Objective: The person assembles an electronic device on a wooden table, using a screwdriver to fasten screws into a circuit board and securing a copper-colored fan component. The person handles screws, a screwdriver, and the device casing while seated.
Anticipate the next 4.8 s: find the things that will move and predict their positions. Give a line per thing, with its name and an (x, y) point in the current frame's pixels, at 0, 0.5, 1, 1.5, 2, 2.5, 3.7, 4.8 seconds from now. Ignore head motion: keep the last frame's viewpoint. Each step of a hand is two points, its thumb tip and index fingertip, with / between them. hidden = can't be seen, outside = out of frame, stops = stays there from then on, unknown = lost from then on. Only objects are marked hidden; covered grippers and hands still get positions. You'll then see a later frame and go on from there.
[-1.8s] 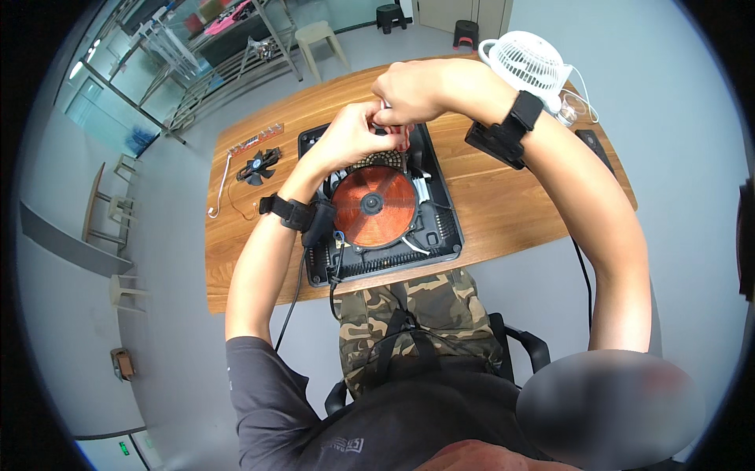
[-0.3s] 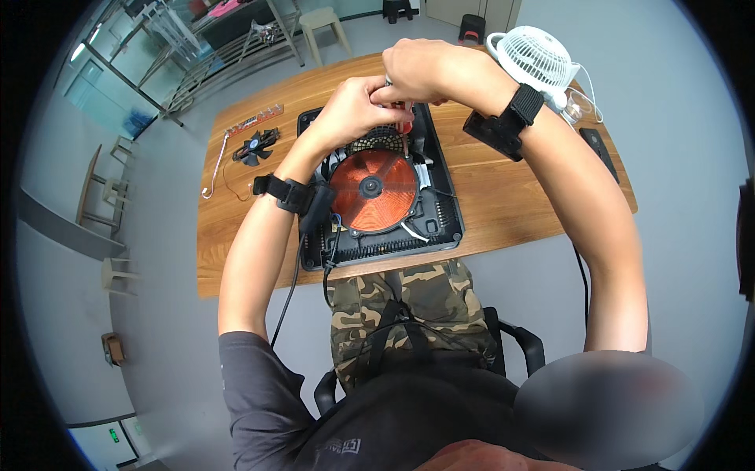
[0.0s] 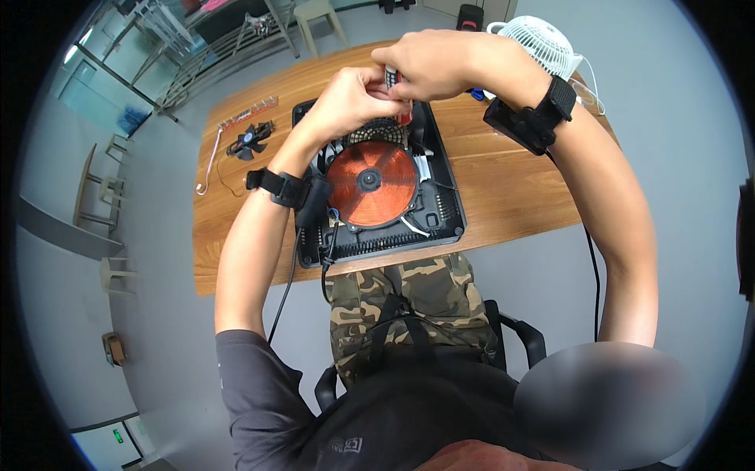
red and white screwdriver: (400, 108) (403, 106) (410, 113) (416, 102) (395, 107) (395, 112) stops
left hand: (404, 109)/(400, 100) (409, 109)/(405, 94) (407, 111)/(405, 105) (410, 115)/(417, 100) (396, 110)/(392, 104) (396, 108)/(395, 97) (400, 112)/(403, 102) (399, 120)/(396, 106)
right hand: (385, 89)/(399, 73) (389, 89)/(398, 68) (381, 97)/(433, 90) (392, 90)/(440, 89) (398, 103)/(388, 76) (367, 93)/(390, 75) (375, 95)/(402, 81) (398, 106)/(403, 84)

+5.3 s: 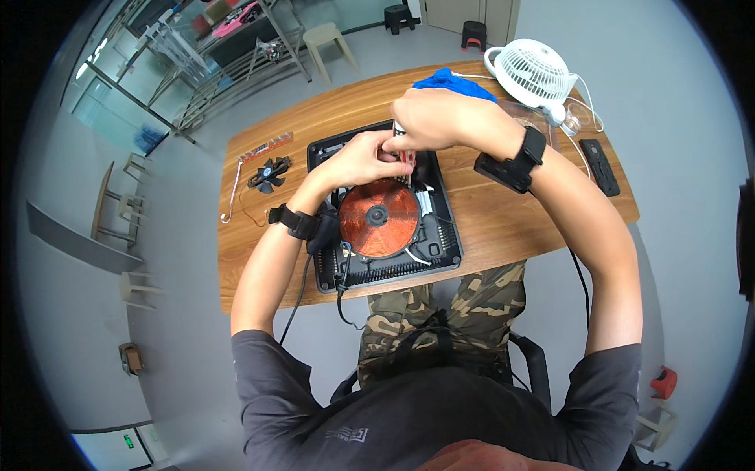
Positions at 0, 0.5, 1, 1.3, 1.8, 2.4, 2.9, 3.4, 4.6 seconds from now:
red and white screwdriver: (407, 158) (406, 134) (413, 140) (415, 134) (461, 114) (473, 150) (481, 179) (482, 181) (477, 188)
black cooling fan: (268, 174) (268, 174) (268, 174) (268, 174) (268, 174) (268, 174) (268, 174) (278, 170) (360, 118)
left hand: (408, 175)/(411, 154) (385, 179)/(390, 177) (387, 177)/(393, 177) (371, 171)/(378, 167) (344, 163)/(348, 160) (344, 178)/(343, 175) (271, 206)/(269, 204) (252, 190)/(250, 178) (330, 134)/(332, 122)
right hand: (386, 146)/(417, 131) (393, 117)/(427, 100) (401, 121)/(436, 108) (412, 110)/(440, 102) (464, 109)/(486, 108) (479, 154)/(492, 146) (483, 201)/(500, 183) (489, 202)/(512, 199) (424, 131)/(425, 104)

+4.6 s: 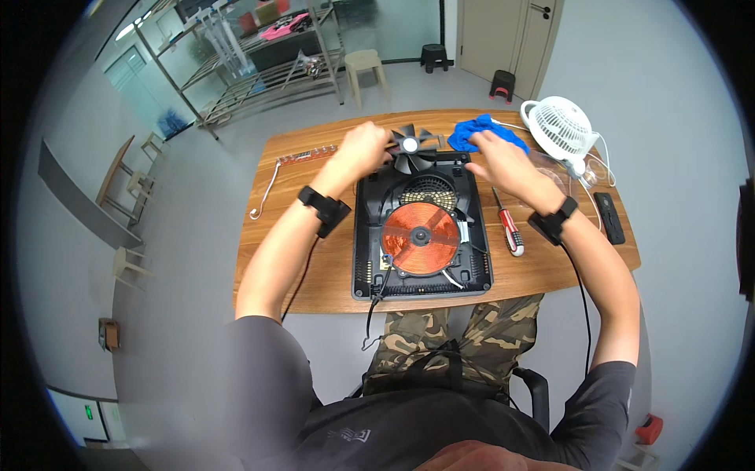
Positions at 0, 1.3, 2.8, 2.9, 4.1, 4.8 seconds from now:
black cooling fan: (409, 146) (426, 188) (429, 194) (428, 195) (427, 194) (400, 196)
left hand: (383, 154)/(386, 144) (403, 198)/(407, 183) (391, 193)/(404, 182) (390, 192)/(402, 182) (371, 196)/(372, 193) (374, 202)/(373, 201)
right hand: (471, 167)/(475, 144) (457, 194)/(456, 180) (462, 200)/(461, 190) (462, 200)/(461, 190) (434, 193)/(431, 186) (406, 198)/(404, 196)

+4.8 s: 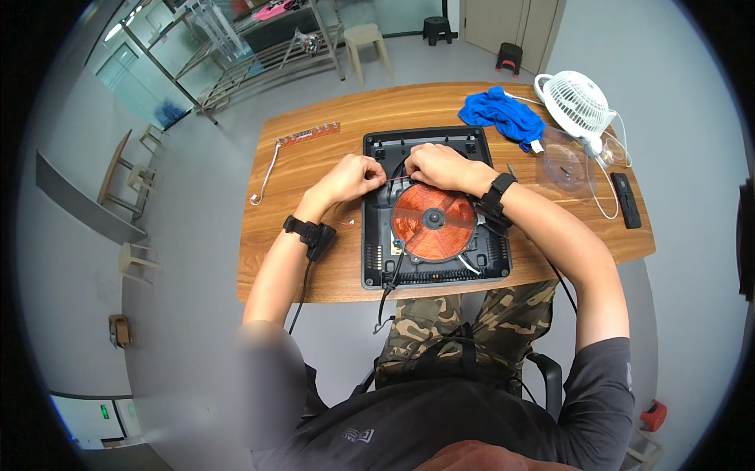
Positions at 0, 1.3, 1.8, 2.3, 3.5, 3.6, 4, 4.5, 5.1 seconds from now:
left hand: (381, 181)/(381, 180) (374, 190)/(373, 188) (373, 199)/(374, 194) (371, 209)/(372, 198) (373, 209)/(372, 200) (373, 210)/(372, 201) (376, 216)/(374, 195) (377, 235)/(378, 213) (381, 262)/(384, 256)

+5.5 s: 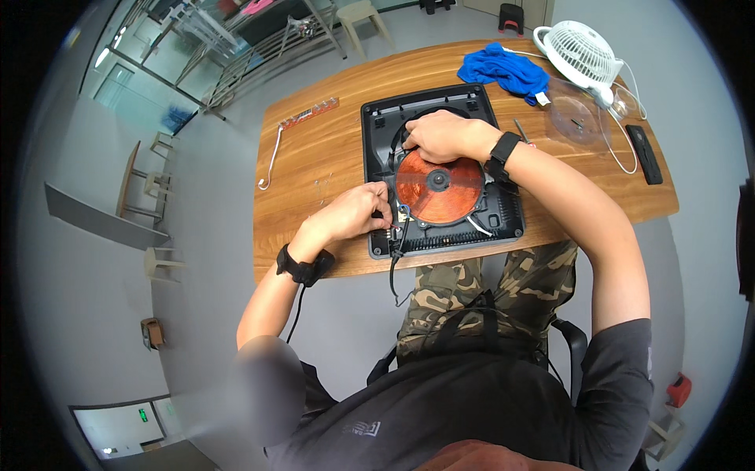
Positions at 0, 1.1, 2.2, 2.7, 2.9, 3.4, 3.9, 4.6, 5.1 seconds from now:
left hand: (385, 227)/(386, 221) (394, 209)/(390, 208) (392, 206)/(384, 201) (393, 204)/(391, 200) (398, 204)/(394, 200) stops

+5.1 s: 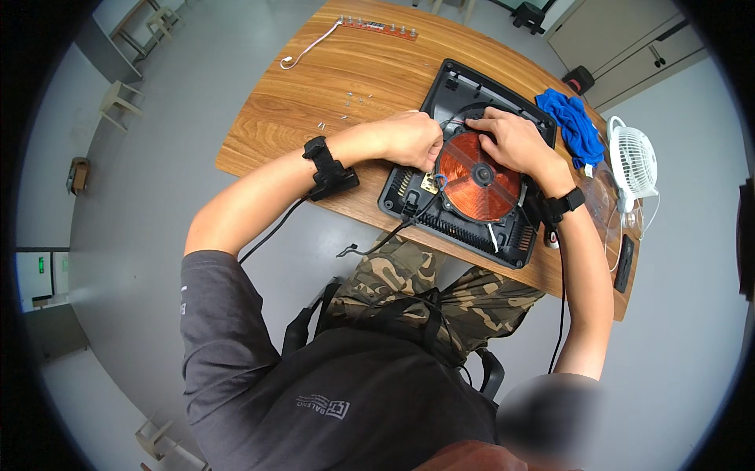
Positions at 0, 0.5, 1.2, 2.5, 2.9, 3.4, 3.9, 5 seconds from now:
red and white screwdriver: (552, 234) (552, 234) (552, 234) (552, 234) (552, 234) (552, 234) (565, 213) (594, 167)
left hand: (427, 164)/(424, 157) (425, 164)/(423, 158) (423, 165)/(422, 161) (381, 91)/(384, 87) (359, 87)/(361, 83) (384, 86)/(387, 83) (362, 72)/(364, 67) (362, 90)/(358, 91)
right hand: (486, 136)/(472, 122) (485, 137)/(472, 121) (484, 137)/(471, 122) (485, 141)/(470, 119) (485, 142)/(473, 122) (550, 161)/(547, 151) (546, 209)/(560, 215) (577, 168)/(584, 162)

